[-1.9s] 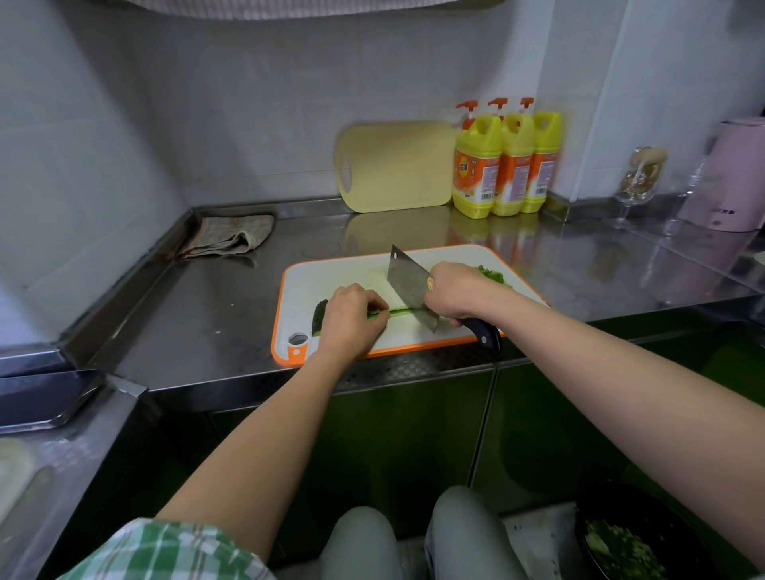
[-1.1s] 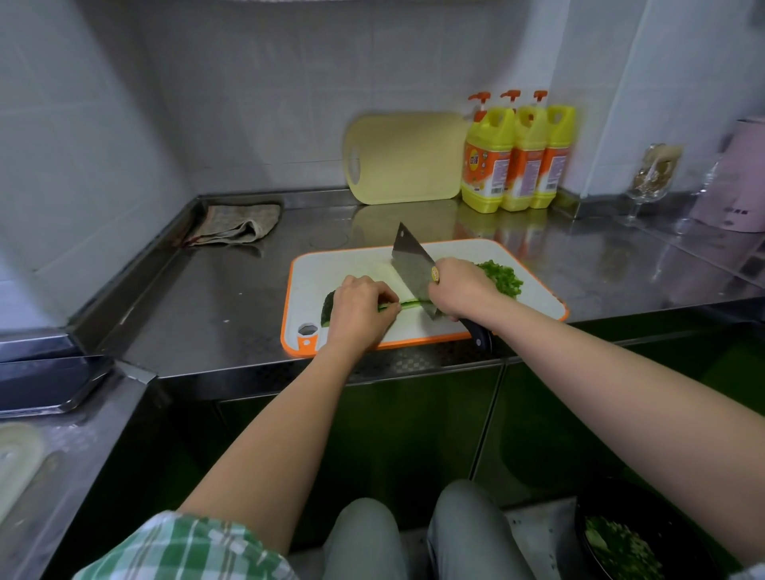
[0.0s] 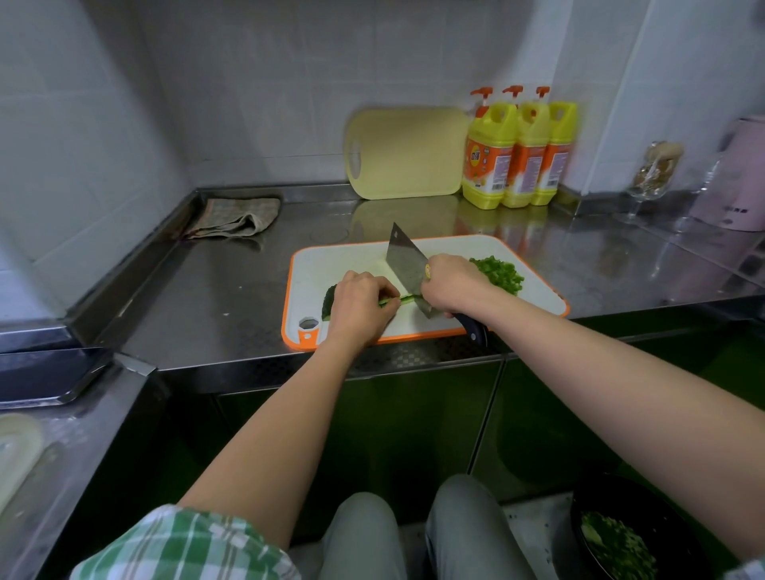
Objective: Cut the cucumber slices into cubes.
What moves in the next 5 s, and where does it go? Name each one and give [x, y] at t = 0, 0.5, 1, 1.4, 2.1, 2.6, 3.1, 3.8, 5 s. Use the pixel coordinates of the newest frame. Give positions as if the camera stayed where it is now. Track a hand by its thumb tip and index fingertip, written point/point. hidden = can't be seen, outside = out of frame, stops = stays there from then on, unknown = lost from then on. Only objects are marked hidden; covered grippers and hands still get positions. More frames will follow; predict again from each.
steel cleaver with black handle: [414, 270] [411, 272] [411, 273] [410, 261] [428, 256] [420, 271] [417, 271] [411, 267] [405, 270]
bunch of thin cucumber strips: [396, 300] [398, 299] [394, 299] [392, 299] [415, 293] [403, 297] [401, 298] stops
left hand: [396, 291]/[395, 290] [401, 290]/[398, 288] [388, 291]/[387, 291] [388, 291]/[389, 290] [410, 286]/[408, 284] [400, 292]/[395, 289] [397, 293]/[396, 289] [390, 292]/[396, 290] [391, 293]/[394, 289]
right hand: [435, 284]/[432, 287] [432, 295]/[431, 288] [438, 289]/[436, 294] [430, 270]/[431, 277] [445, 266]/[448, 274] [443, 286]/[441, 289] [443, 288]/[441, 292] [434, 282]/[433, 288] [428, 284]/[426, 288]

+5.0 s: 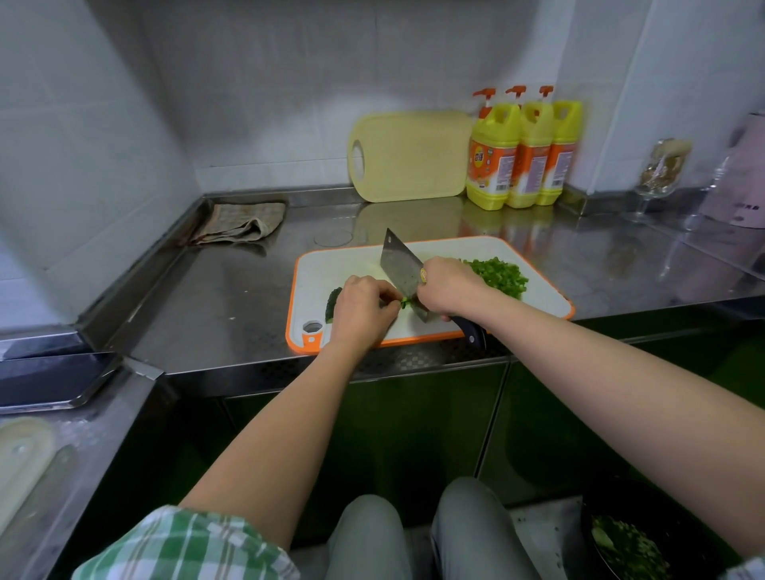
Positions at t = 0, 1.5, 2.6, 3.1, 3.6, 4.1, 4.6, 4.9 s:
steel cleaver with black handle: [408, 273] [410, 263] [404, 283] [406, 282] [453, 280] [457, 275] [435, 276] [423, 276]
dark green cucumber slice: [331, 305] [331, 305] hidden [342, 295] [372, 273] [404, 298] [391, 312] [388, 310]
left hand: [394, 296]/[397, 292] [393, 298]/[395, 300] [369, 280]/[373, 273] [337, 301]/[327, 285] [357, 274]/[358, 258] [390, 288]/[404, 271] [375, 294]/[401, 295] [377, 303]/[373, 282]
right hand: [431, 286]/[429, 291] [427, 276]/[430, 285] [425, 291]/[425, 299] [427, 292]/[425, 300] [473, 294]/[470, 302] [477, 286]/[473, 292] [456, 285]/[458, 291] [442, 286]/[444, 294]

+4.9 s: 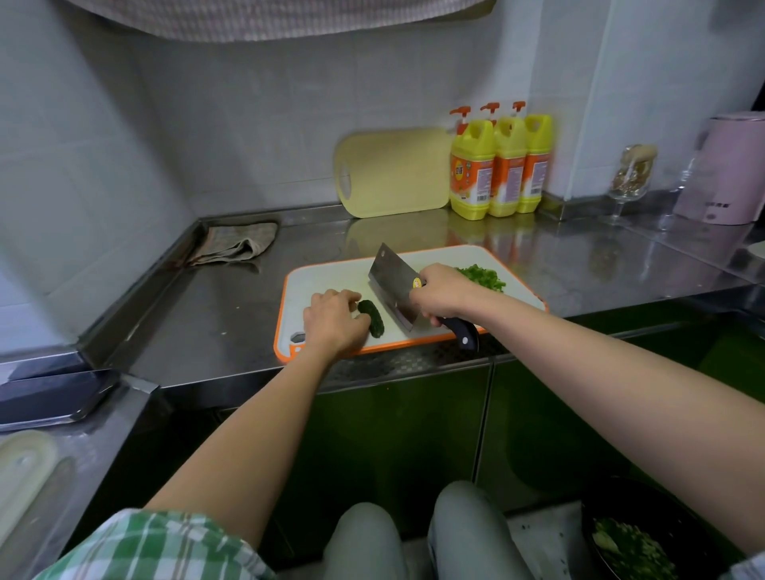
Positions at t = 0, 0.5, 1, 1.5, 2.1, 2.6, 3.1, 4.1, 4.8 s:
steel cleaver with black handle: [400, 285] [386, 290] [374, 290] [376, 285] [379, 290] [374, 294] [368, 291] [372, 290] [364, 294]
left hand: [360, 312]/[357, 293] [373, 320]/[361, 300] stops
right hand: [419, 293]/[421, 300] [416, 306]/[412, 310] [398, 315]/[398, 317] [388, 307]/[391, 309] [398, 296]/[400, 305] [391, 303]/[391, 314] [383, 317]/[389, 317] [395, 300]/[395, 312] [376, 309]/[379, 314]

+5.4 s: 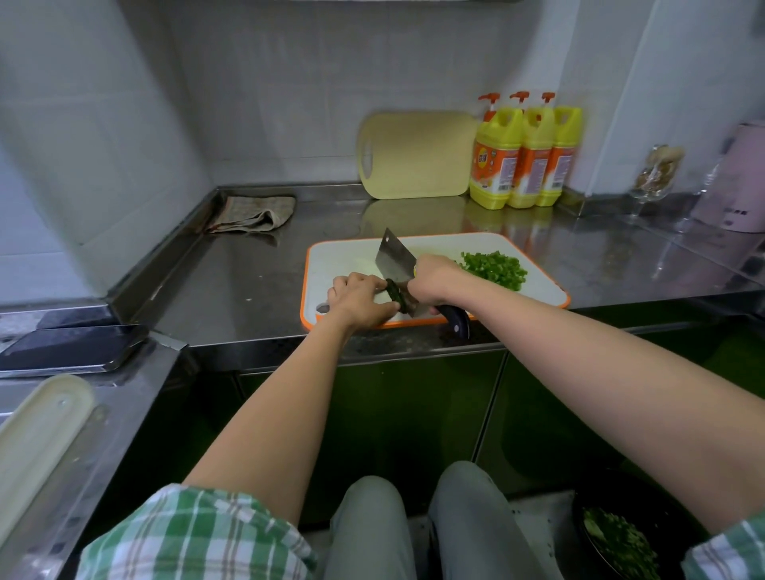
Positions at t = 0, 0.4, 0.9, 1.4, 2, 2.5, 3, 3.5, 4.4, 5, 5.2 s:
steel cleaver with black handle: [402, 269] [406, 272] [420, 265] [422, 270] [423, 265] [428, 268] [428, 266] [423, 267] [453, 228] [464, 231] [461, 232]
dark green cucumber slice: [396, 295] [398, 294] [406, 290] [407, 293] [411, 291] stops
left hand: [397, 300]/[384, 278] [400, 300]/[385, 278] [412, 294]/[389, 277] [402, 284]/[389, 275] [407, 280]/[393, 281] [408, 277]/[400, 278] [408, 277]/[397, 280] [409, 279]/[398, 280] [405, 279]/[411, 264] [408, 278]/[415, 277] [405, 286]/[418, 283]
right hand: [421, 288]/[423, 292] [429, 293]/[430, 296] [440, 277]/[445, 285] [444, 278]/[445, 288] [444, 270]/[449, 279] [448, 275]/[449, 281] [450, 272]/[455, 278] [442, 273]/[446, 280] [461, 242]/[463, 251] [470, 246]/[471, 253] [468, 246]/[469, 254]

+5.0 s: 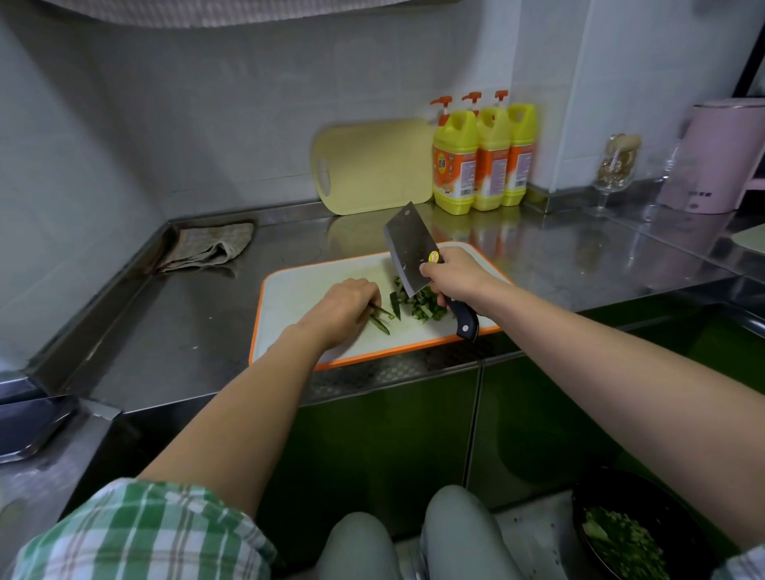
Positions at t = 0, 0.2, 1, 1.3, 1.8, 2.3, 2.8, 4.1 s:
steel cleaver with black handle: [417, 251] [414, 252] [427, 243] [434, 243] [405, 259] [408, 283] [389, 287] [369, 286]
dark green cucumber slice: [377, 317] [375, 318] [392, 293] [397, 298] [350, 252] [356, 299] [359, 314] [361, 315]
left hand: [366, 305]/[374, 302] [363, 314]/[378, 308] [382, 300]/[387, 287] [388, 302]/[397, 291] [344, 258]/[339, 261] [352, 306]/[344, 295] [358, 310]/[351, 295] [358, 308]/[352, 307]
right hand: [426, 265]/[426, 274] [424, 266]/[424, 275] [433, 258]/[434, 264] [440, 259]/[441, 262] [413, 271]/[416, 277] [426, 296]/[421, 300] [408, 297]/[407, 303] [393, 308]/[391, 303]

